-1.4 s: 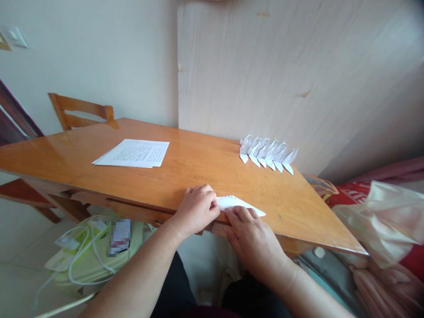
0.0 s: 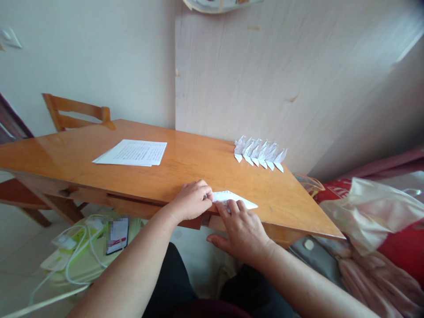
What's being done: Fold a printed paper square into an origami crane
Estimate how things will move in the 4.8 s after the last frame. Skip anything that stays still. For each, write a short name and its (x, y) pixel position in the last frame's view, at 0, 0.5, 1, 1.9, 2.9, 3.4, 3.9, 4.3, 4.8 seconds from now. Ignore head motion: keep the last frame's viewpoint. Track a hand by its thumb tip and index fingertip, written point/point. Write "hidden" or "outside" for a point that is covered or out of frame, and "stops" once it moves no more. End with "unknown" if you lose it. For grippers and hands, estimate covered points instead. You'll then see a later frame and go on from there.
left hand: (210, 199)/(210, 203) (210, 199)/(211, 203) (208, 198)/(210, 202) (217, 200)/(211, 196) (224, 210)/(228, 210) (223, 209)/(229, 209) (224, 208)/(228, 209) (231, 218)/(230, 207) (228, 215)/(227, 201)
right hand: (211, 238)/(218, 206) (209, 238)/(216, 203) (229, 220)/(223, 201) (235, 218)/(227, 197) (244, 213)/(234, 199) (243, 220)/(232, 211) (259, 223)/(249, 216) (247, 221)/(245, 203) (237, 238)/(234, 220)

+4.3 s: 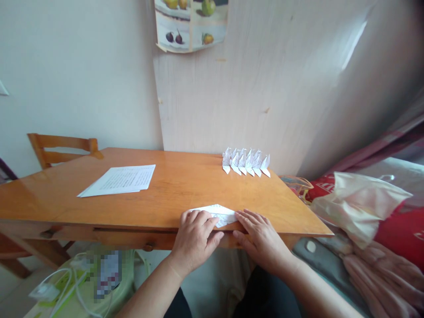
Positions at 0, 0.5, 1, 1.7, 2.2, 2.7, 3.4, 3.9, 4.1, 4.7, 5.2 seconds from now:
partly folded printed paper: (219, 215) (219, 215) (222, 216) (224, 221) (224, 221) (223, 221) (222, 215) (223, 215) (222, 216) (222, 216) (223, 213)
left hand: (221, 233)/(220, 222) (218, 231)/(217, 216) (215, 220)/(218, 214) (211, 217)/(224, 219) (216, 219)/(223, 220) (215, 229)/(223, 225) (217, 218)/(217, 223) (219, 221)/(217, 223) (217, 222)/(216, 224) (216, 217)/(215, 222) (218, 212)/(217, 217)
right hand: (238, 234)/(235, 215) (229, 254)/(224, 235) (224, 263)/(214, 243) (248, 224)/(238, 216) (239, 226)/(231, 219) (235, 231)/(231, 230) (231, 222)/(233, 230) (230, 223)/(229, 226) (229, 222)/(232, 229) (229, 218)/(233, 222) (231, 218)/(231, 219)

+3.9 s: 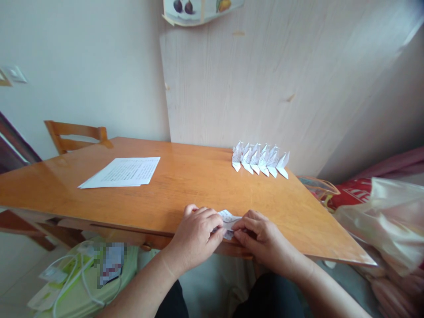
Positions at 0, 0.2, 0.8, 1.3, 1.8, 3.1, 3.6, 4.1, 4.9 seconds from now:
partly folded printed paper: (229, 223) (228, 223) (228, 224) (229, 220) (227, 191) stops
left hand: (223, 230)/(221, 232) (222, 231)/(220, 234) (220, 224)/(220, 230) (224, 219)/(222, 224) (224, 191)/(221, 193) (224, 190)/(220, 193) (224, 189)/(221, 193) (223, 189)/(220, 192) (221, 191)/(219, 194)
right hand: (237, 234)/(235, 237) (235, 232)/(239, 241) (235, 226)/(241, 232) (239, 226)/(239, 228) (235, 194)/(235, 194) stops

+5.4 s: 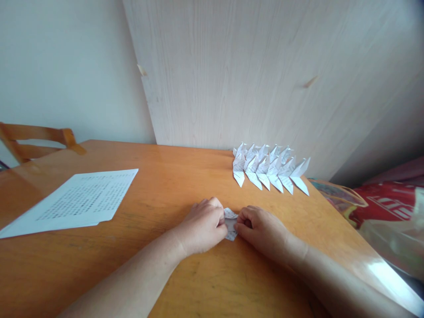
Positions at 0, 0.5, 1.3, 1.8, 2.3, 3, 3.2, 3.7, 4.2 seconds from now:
left hand: (220, 225)/(219, 228) (222, 223)/(217, 229) (220, 224)/(218, 228) (220, 223)/(227, 218) (224, 224)/(232, 220) (223, 226)/(232, 221) (224, 227)/(232, 221) (228, 226)/(231, 222) (216, 224)/(232, 224)
right hand: (241, 226)/(244, 230) (241, 225)/(243, 230) (241, 226)/(242, 229) (242, 228)/(242, 226) (244, 228)/(245, 226) (255, 230)/(255, 226) (259, 229)/(259, 226) (243, 241)/(235, 244) (238, 242)/(238, 245)

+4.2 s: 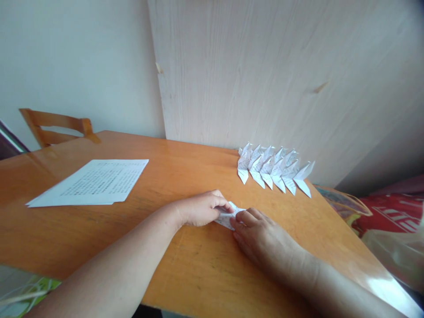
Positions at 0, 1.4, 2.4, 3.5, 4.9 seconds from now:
right hand: (239, 233)/(238, 235) (229, 231)/(223, 232) (234, 223)/(221, 221) (244, 214)/(234, 212) (245, 219)/(235, 213)

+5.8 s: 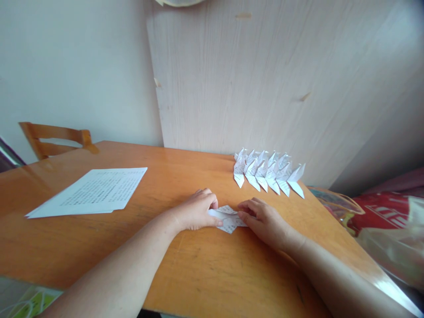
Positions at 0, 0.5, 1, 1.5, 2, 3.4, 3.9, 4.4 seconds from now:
left hand: (221, 225)/(216, 212) (222, 225)/(220, 210) (227, 215)/(226, 211) (218, 213)/(222, 216) (218, 225)/(221, 228) (226, 217)/(219, 222) (224, 218)/(220, 222) (223, 218)/(223, 220)
right hand: (242, 214)/(239, 215) (240, 211)/(237, 206) (239, 217)/(239, 219) (244, 218)/(239, 220) (239, 229)/(236, 231) (238, 221)/(238, 222) stops

